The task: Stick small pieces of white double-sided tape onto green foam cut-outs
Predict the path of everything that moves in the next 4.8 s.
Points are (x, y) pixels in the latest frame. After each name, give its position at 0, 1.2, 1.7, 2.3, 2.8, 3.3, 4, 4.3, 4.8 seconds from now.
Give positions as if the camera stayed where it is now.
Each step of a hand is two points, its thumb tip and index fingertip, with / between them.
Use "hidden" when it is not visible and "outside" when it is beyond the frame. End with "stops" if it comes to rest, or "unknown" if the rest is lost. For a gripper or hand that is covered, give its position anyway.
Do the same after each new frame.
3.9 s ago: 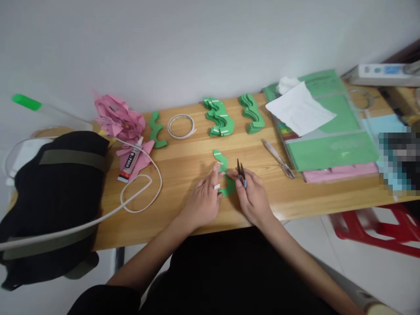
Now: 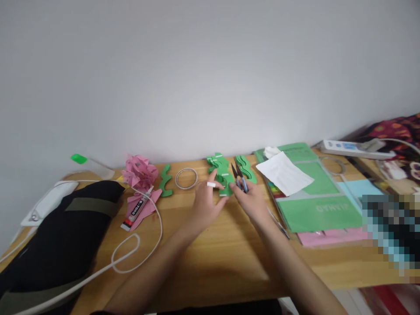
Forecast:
thread snips with blue handles: (240, 179) (233, 183) (229, 192) (234, 198) (226, 220) (230, 222) (228, 225) (234, 229) (245, 237)
green wavy foam cut-out: (165, 180) (165, 180) (165, 176) (184, 177) (206, 217) (207, 219) (208, 221) (213, 233) (213, 253)
green wavy foam cut-out: hidden hidden hidden hidden hidden hidden (201, 220) (190, 226) (170, 227)
small white tape piece: hidden hidden hidden hidden (197, 220) (195, 218) (196, 222) (195, 226) (193, 235)
small white tape piece: (211, 185) hidden hidden (151, 189) (182, 226) (180, 229) (182, 236) (174, 242) (175, 248)
left hand: (223, 196)/(219, 171) (188, 195)/(191, 178) (167, 192)/(169, 170) (179, 199)/(166, 176) (206, 240)/(195, 221) (208, 242)/(195, 217) (205, 248)/(194, 220) (191, 247)/(185, 226) (195, 270)/(193, 236)
right hand: (231, 185)/(238, 196) (226, 187)/(227, 195) (224, 197)/(225, 204) (224, 202)/(226, 209) (214, 226)/(219, 234) (217, 228)/(220, 236) (216, 231)/(232, 248) (222, 234)/(239, 257) (232, 242)/(241, 257)

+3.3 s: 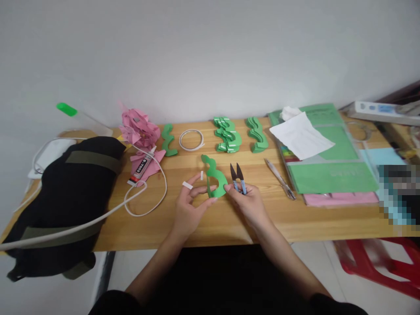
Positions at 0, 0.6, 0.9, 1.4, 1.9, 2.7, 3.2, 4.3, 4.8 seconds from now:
thread snips with blue handles: (239, 180) (236, 183) (242, 187) (254, 194) (248, 192) (257, 206) (260, 205) (257, 202) (252, 209)
green wavy foam cut-out: (215, 176) (217, 177) (223, 187) (226, 202) stops
green wavy foam cut-out: hidden (210, 175) (199, 181) (181, 171) stops
small white tape piece: (202, 176) (202, 179) (202, 182) (201, 189) (229, 198) (236, 204) (237, 204) (230, 186) (230, 184)
small white tape piece: (187, 185) (188, 191) (181, 196) (183, 199) (209, 209) (210, 195) (212, 197) (204, 179) (204, 178)
left hand: (215, 197)/(201, 175) (212, 203)/(201, 178) (197, 202)/(192, 183) (203, 218)/(201, 190) (226, 227)/(230, 199) (231, 208)/(231, 211) (235, 207)/(232, 209) (232, 193)/(225, 191) (229, 187)/(225, 187)
right hand: (225, 185)/(227, 193) (223, 187)/(239, 203) (230, 191)/(245, 211) (241, 197)/(247, 210) (229, 202)/(234, 208) (237, 210)/(237, 216) (244, 210)/(236, 209) (261, 194)/(238, 197) (257, 206)/(243, 220)

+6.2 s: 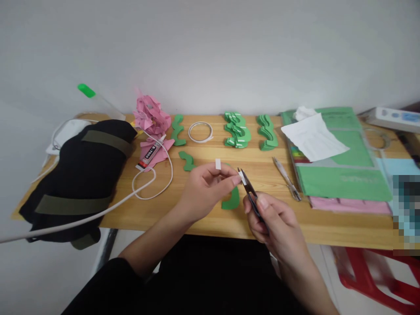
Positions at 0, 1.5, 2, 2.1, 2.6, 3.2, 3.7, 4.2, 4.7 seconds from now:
thread snips with blue handles: (253, 197) (251, 208) (250, 213) (250, 213) (250, 212) (261, 191) (265, 179) (249, 175) (247, 174)
green wavy foam cut-out: (232, 192) (232, 192) (232, 192) (232, 192) (232, 192) (232, 192) (230, 183) (228, 182) (228, 179)
small white tape piece: (243, 178) (237, 195) (235, 203) (234, 203) (235, 208) (238, 194) (250, 176) (236, 178) (232, 177)
thin white tape strip: hidden (242, 157) (243, 173) (241, 171) (242, 172) (233, 165) (222, 180) (209, 173) (226, 159)
small white tape piece: (218, 164) (215, 156) (222, 172) (220, 171) (223, 172) (215, 166) (217, 198) (203, 190) (220, 177)
left hand: (245, 178)/(238, 182) (239, 187)/(239, 157) (234, 203)/(245, 173) (234, 203)/(244, 172) (237, 205)/(246, 179) (236, 193)/(232, 168) (221, 204)/(225, 181) (215, 196)/(211, 173) (213, 186)/(228, 156)
right hand: (258, 195)/(247, 214) (249, 214)/(254, 223) (247, 219)/(257, 229) (247, 220)/(258, 229) (246, 219)/(255, 222) (245, 193)/(247, 200) (251, 175)/(255, 180) (235, 178)/(240, 180) (235, 175)/(236, 179)

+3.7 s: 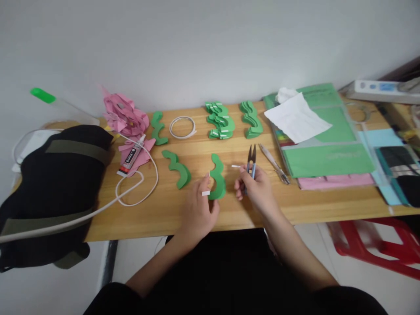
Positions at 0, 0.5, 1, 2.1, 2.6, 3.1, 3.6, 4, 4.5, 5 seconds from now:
thread snips with blue handles: (251, 167) (235, 165) (234, 165) (236, 162) (237, 162) (242, 165) (256, 167) (261, 186) (233, 178) (230, 179)
green wavy foam cut-out: (217, 176) (215, 176) (213, 172) (212, 169) (213, 171) (215, 171) (216, 174) stops
small white tape piece: (236, 166) (224, 170) (219, 169) stops
thin white tape strip: (209, 174) (194, 169) (210, 154) hidden hidden hidden (229, 176) (236, 189) (220, 187) (219, 186)
small white tape piece: (205, 193) (189, 187) (205, 171) (210, 179) (216, 178) (214, 175) (205, 179) (206, 200) (222, 213) (235, 224)
left hand: (211, 198)/(210, 175) (204, 192)/(195, 169) (201, 182)/(210, 149) (213, 184)/(216, 156) (213, 185)/(218, 156) (215, 184)/(216, 153) (220, 202)/(228, 180) (212, 209)/(218, 189) (229, 230)/(223, 202) (236, 227)/(224, 203)
right hand: (236, 166)/(242, 169) (222, 171)/(228, 172) (221, 168)/(224, 171) (222, 166)/(223, 170) (222, 166)/(223, 170) (229, 166)/(226, 165) (238, 169)/(233, 174) (239, 190)/(241, 195) (224, 186)/(227, 192) (223, 186)/(226, 191)

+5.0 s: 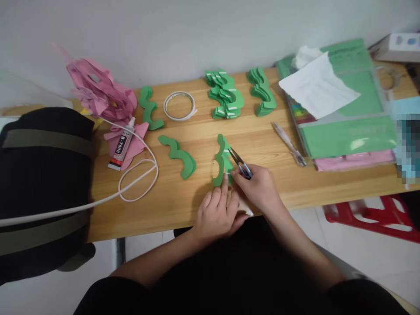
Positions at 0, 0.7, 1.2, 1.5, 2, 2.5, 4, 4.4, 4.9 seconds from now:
thread snips with blue handles: (241, 164) (260, 163) (282, 167) (279, 187) (291, 186) (308, 189) (274, 212) (274, 206) (274, 201)
green wavy foam cut-out: (224, 160) (224, 160) (228, 162) (228, 162) (231, 162) (243, 157) stops
small white tape piece: (249, 213) (243, 210) (237, 207) (233, 198) (251, 195) (257, 181) (251, 176) (260, 181) (257, 177)
left hand: (251, 215)/(235, 191) (251, 212)/(238, 188) (254, 226)/(257, 188) (256, 230)/(255, 176) (233, 192)/(233, 168) (253, 194)/(251, 193) (261, 184)/(243, 183) (270, 192)/(256, 191) (265, 187)/(254, 188)
right hand: (233, 173)/(236, 179) (247, 166)/(251, 184) (264, 171)/(260, 178) (261, 197)/(256, 207) (259, 198)/(260, 204) (273, 193)/(263, 200) (286, 212)/(258, 218) (289, 207)/(260, 216) (285, 199)/(260, 214)

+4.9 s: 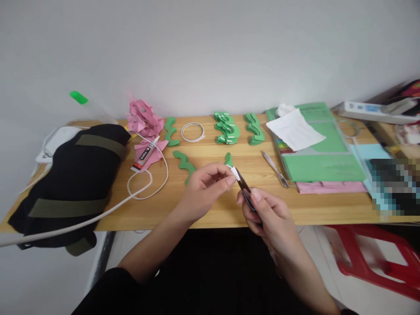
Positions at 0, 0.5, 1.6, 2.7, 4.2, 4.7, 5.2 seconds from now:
thread snips with blue handles: (247, 192) (245, 190) (243, 185) (244, 185) (252, 171) (260, 161) (247, 154)
small white tape piece: (236, 173) (235, 173) (235, 173) (234, 171) (228, 171) (242, 165) (235, 158)
thin white tape strip: hidden hidden (219, 157) (216, 154) (220, 152) (221, 149) hidden
left hand: (239, 179)/(234, 181) (239, 178)/(234, 182) (223, 166)/(224, 162) (215, 159)/(211, 157) (223, 168)/(219, 156) (216, 174)/(223, 150) (225, 190)/(233, 178)
right hand: (252, 188)/(240, 205) (250, 187)/(241, 206) (245, 193)/(242, 203) (241, 190)/(240, 194) (238, 172)/(236, 172) (246, 164)/(248, 173) (237, 156)/(240, 164)

